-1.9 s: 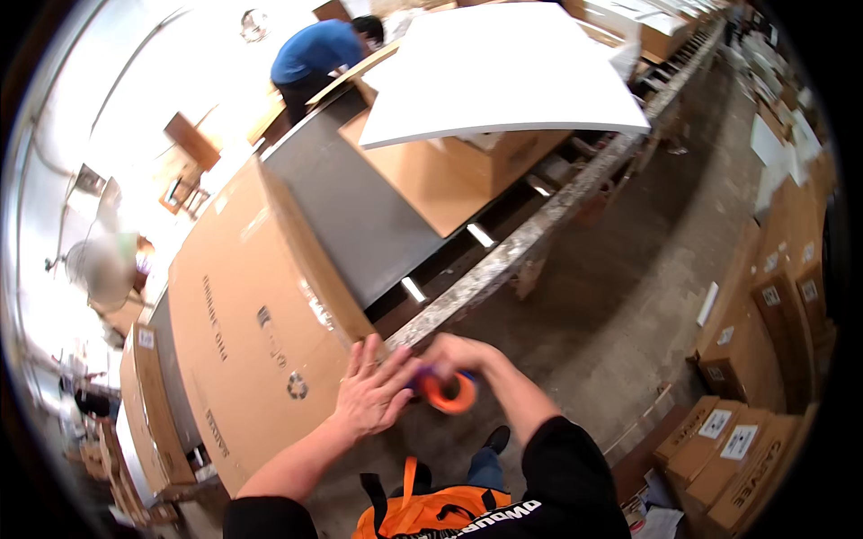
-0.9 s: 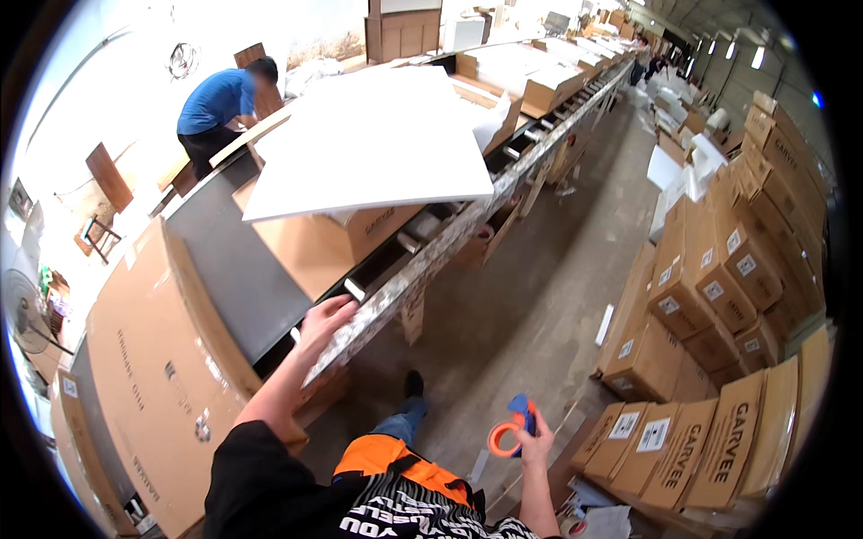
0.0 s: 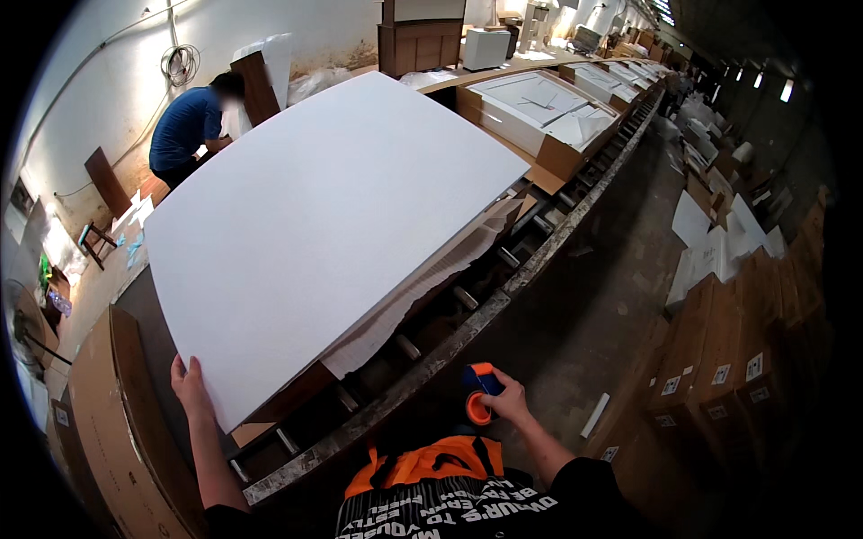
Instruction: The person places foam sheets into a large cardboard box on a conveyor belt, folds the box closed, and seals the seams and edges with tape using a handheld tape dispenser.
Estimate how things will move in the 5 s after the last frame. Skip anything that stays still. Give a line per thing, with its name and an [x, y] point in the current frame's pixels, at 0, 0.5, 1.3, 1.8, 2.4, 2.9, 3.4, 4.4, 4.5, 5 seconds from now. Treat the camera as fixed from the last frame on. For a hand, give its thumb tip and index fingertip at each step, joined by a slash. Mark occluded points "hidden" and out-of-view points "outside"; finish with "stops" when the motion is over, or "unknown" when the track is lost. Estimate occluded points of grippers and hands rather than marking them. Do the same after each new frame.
orange and blue tape dispenser: [481, 392] [540, 354] [568, 216] [550, 178] hidden hidden hidden hidden hidden [549, 131]
white foam sheet: [317, 236] [331, 252] [479, 137] stops
white foam sheet: hidden hidden hidden [752, 230] [752, 230] [752, 230] [752, 230] [719, 130] [708, 116] [583, 66]
stack of white foam sheets: hidden hidden hidden hidden [749, 227] [749, 227] [757, 220] hidden hidden [710, 128]
left hand: [193, 357]/[187, 350] [196, 362]/[185, 357] [364, 325]/[352, 304] [493, 220]/[491, 212] [554, 159]/[551, 142] [631, 126]/[626, 117] [726, 192]/[720, 201] [709, 141]/[705, 135] [697, 130]/[690, 125] [562, 97]/[550, 101]
right hand: [480, 398]/[493, 368] [530, 368]/[542, 350] [549, 236]/[559, 229] [566, 215]/[567, 201] [687, 271]/[686, 275] [741, 263]/[735, 274] [752, 254]/[745, 258] [757, 229]/[755, 231] [754, 223]/[752, 224] [730, 179]/[732, 187]

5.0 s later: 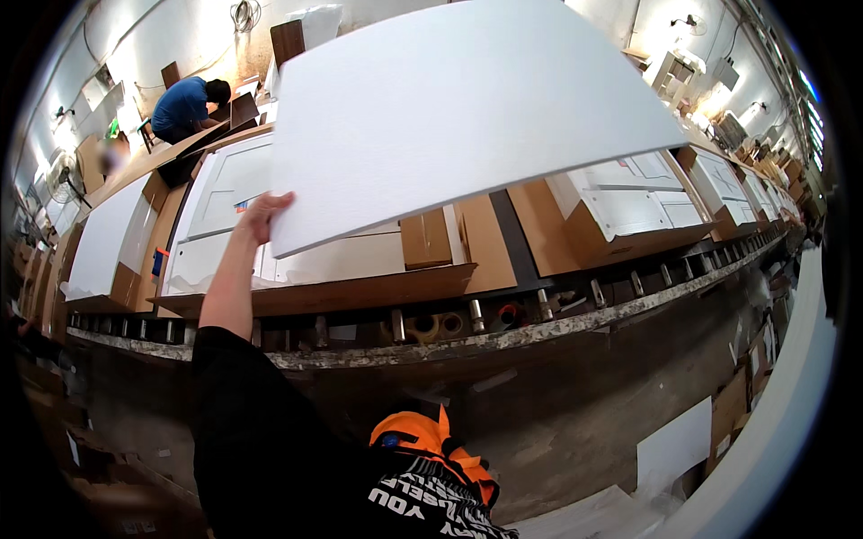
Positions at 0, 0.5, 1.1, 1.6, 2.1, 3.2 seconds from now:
white foam sheet: [458, 115] [320, 187] [327, 180] [345, 193] stops
stack of white foam sheets: [769, 431] [727, 305] [712, 345] [726, 304] [626, 217] [567, 315]
left hand: [293, 194]/[297, 194] [192, 219]/[171, 201] [269, 255]/[285, 233] [592, 364]/[591, 305] [538, 297]/[524, 269] [549, 308]/[528, 279]
right hand: outside [707, 477]/[710, 453] [654, 479]/[663, 458] [628, 444]/[649, 416] [613, 314]/[620, 308] [669, 289]/[665, 276]

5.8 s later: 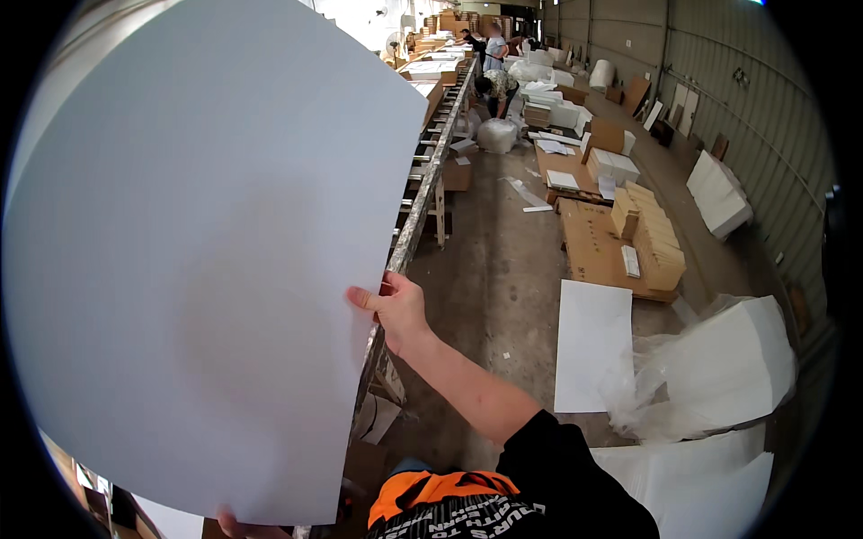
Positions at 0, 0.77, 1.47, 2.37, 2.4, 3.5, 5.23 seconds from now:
stack of white foam sheets: [202, 269] [140, 373] [47, 317] [347, 140] [350, 138] [293, 186] [375, 134]
white foam sheet: hidden [285, 206] [328, 220] [238, 321] stops
white foam sheet: hidden hidden hidden hidden hidden [379, 83] [410, 74]
left hand: [221, 507]/[205, 467] [178, 383]/[172, 387] [170, 397]/[160, 411] [356, 181]/[354, 175] [361, 178]/[359, 171] [352, 130]/[347, 138] [430, 123]/[418, 123]
right hand: [348, 295]/[369, 277] [379, 111]/[381, 108] [363, 197]/[381, 188] [432, 137]/[438, 136] [438, 134]/[444, 133] [428, 85]/[425, 84] [432, 79]/[434, 78]

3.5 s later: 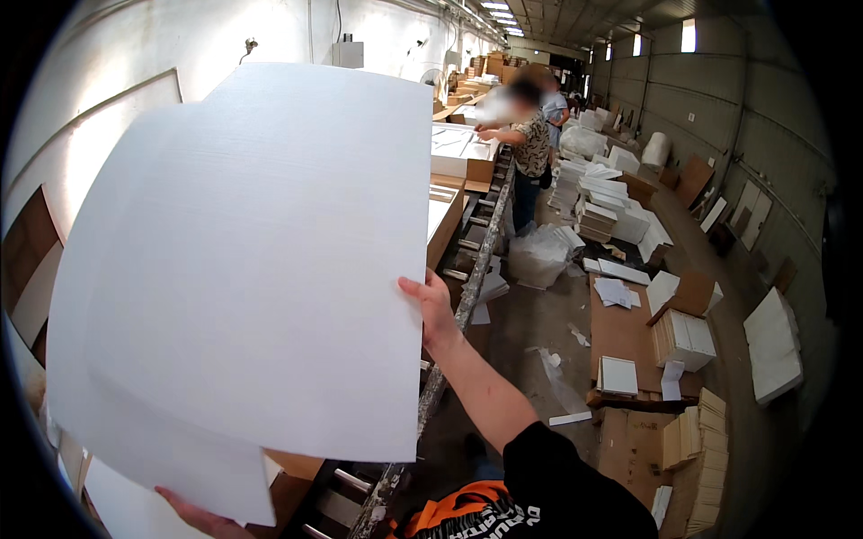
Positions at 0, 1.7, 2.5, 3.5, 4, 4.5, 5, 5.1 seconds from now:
stack of white foam sheets: [148, 431] [333, 279] [333, 279] hidden hidden hidden hidden hidden
white foam sheet: [270, 256] [425, 152] [459, 157] hidden hidden hidden hidden hidden
left hand: [160, 479]/[172, 455] [411, 343]/[379, 352] [508, 448]/[492, 475] outside unknown
right hand: [407, 281]/[405, 262] [461, 170]/[465, 166] [403, 189]/[393, 173] unknown

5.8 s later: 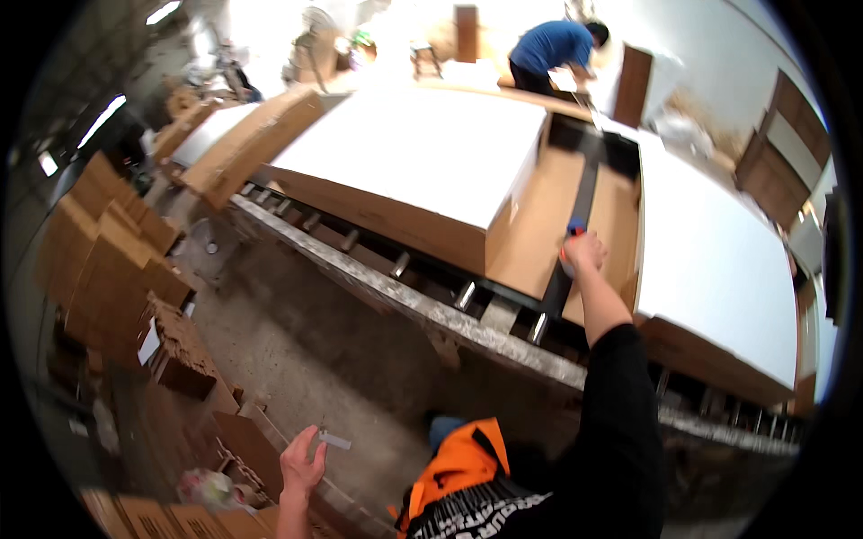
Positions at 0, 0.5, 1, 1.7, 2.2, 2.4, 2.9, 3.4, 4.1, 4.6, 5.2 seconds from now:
orange and blue tape dispenser: [573, 243] [541, 256] stops
large cardboard box with lid flap: [411, 195] [411, 195] [411, 195] [411, 195] [411, 195] [411, 195] [428, 178] [441, 222] [430, 214] [420, 236] [417, 234]
left hand: [322, 436]/[312, 419] [307, 229]/[302, 184] [321, 216]/[345, 171] [295, 200]/[310, 158] [335, 213]/[350, 188] [335, 208]/[349, 190] [340, 213]/[352, 194] [351, 204]/[359, 187] [318, 166]/[368, 123] [324, 208]/[354, 181] [333, 191]/[359, 176]
right hand: [571, 237]/[590, 234] [497, 256]/[524, 234] [419, 215]/[458, 196] [396, 218]/[434, 197] [525, 125]/[552, 133] [593, 119]/[592, 126] [577, 118]/[585, 116] [437, 221]/[450, 209] [395, 226]/[398, 220] [379, 215]/[384, 206] [347, 227]/[360, 214]

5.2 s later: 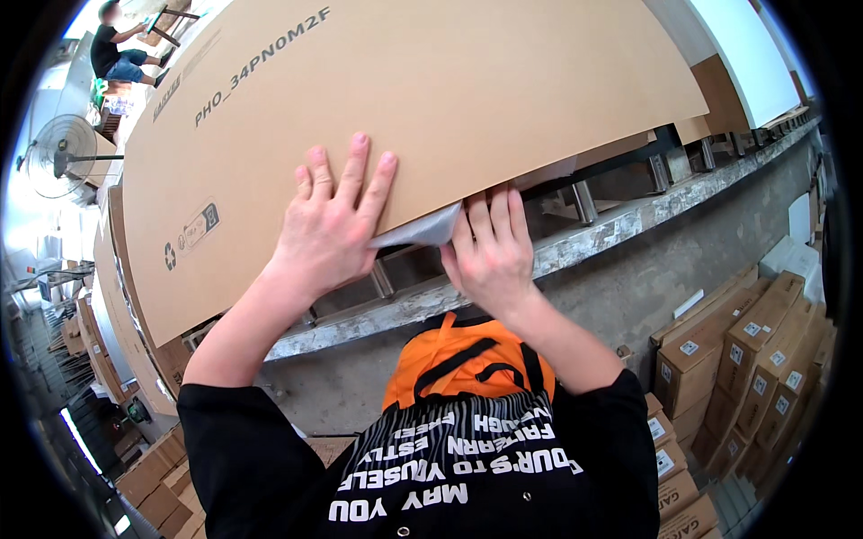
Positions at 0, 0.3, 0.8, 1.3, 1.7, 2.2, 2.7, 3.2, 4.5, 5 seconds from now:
orange and blue tape dispenser: [666, 89] [666, 89] hidden hidden hidden hidden [622, 88] [538, 52] [328, 304] [262, 357]
large cardboard box with lid flap: [391, 135] [364, 128] [349, 143] [335, 168] [362, 168] [410, 109] [406, 74] [326, 148] [204, 233] [201, 234]
left hand: [360, 226]/[386, 157] [366, 302]/[355, 268] [298, 301]/[279, 250] [326, 265]/[299, 228] [302, 277]/[274, 264] [357, 258]/[354, 168] [408, 232]/[432, 142] [428, 210]/[445, 131] [256, 288]/[249, 257] [199, 321]/[187, 310]
right hand: [458, 242]/[458, 206] [445, 220]/[437, 135] [428, 288]/[425, 292] [412, 235]/[348, 228] [431, 228]/[406, 211] [459, 200]/[501, 138] [606, 98]/[606, 87] [561, 62]/[553, 13] [327, 308]/[332, 283] [255, 372]/[244, 344]

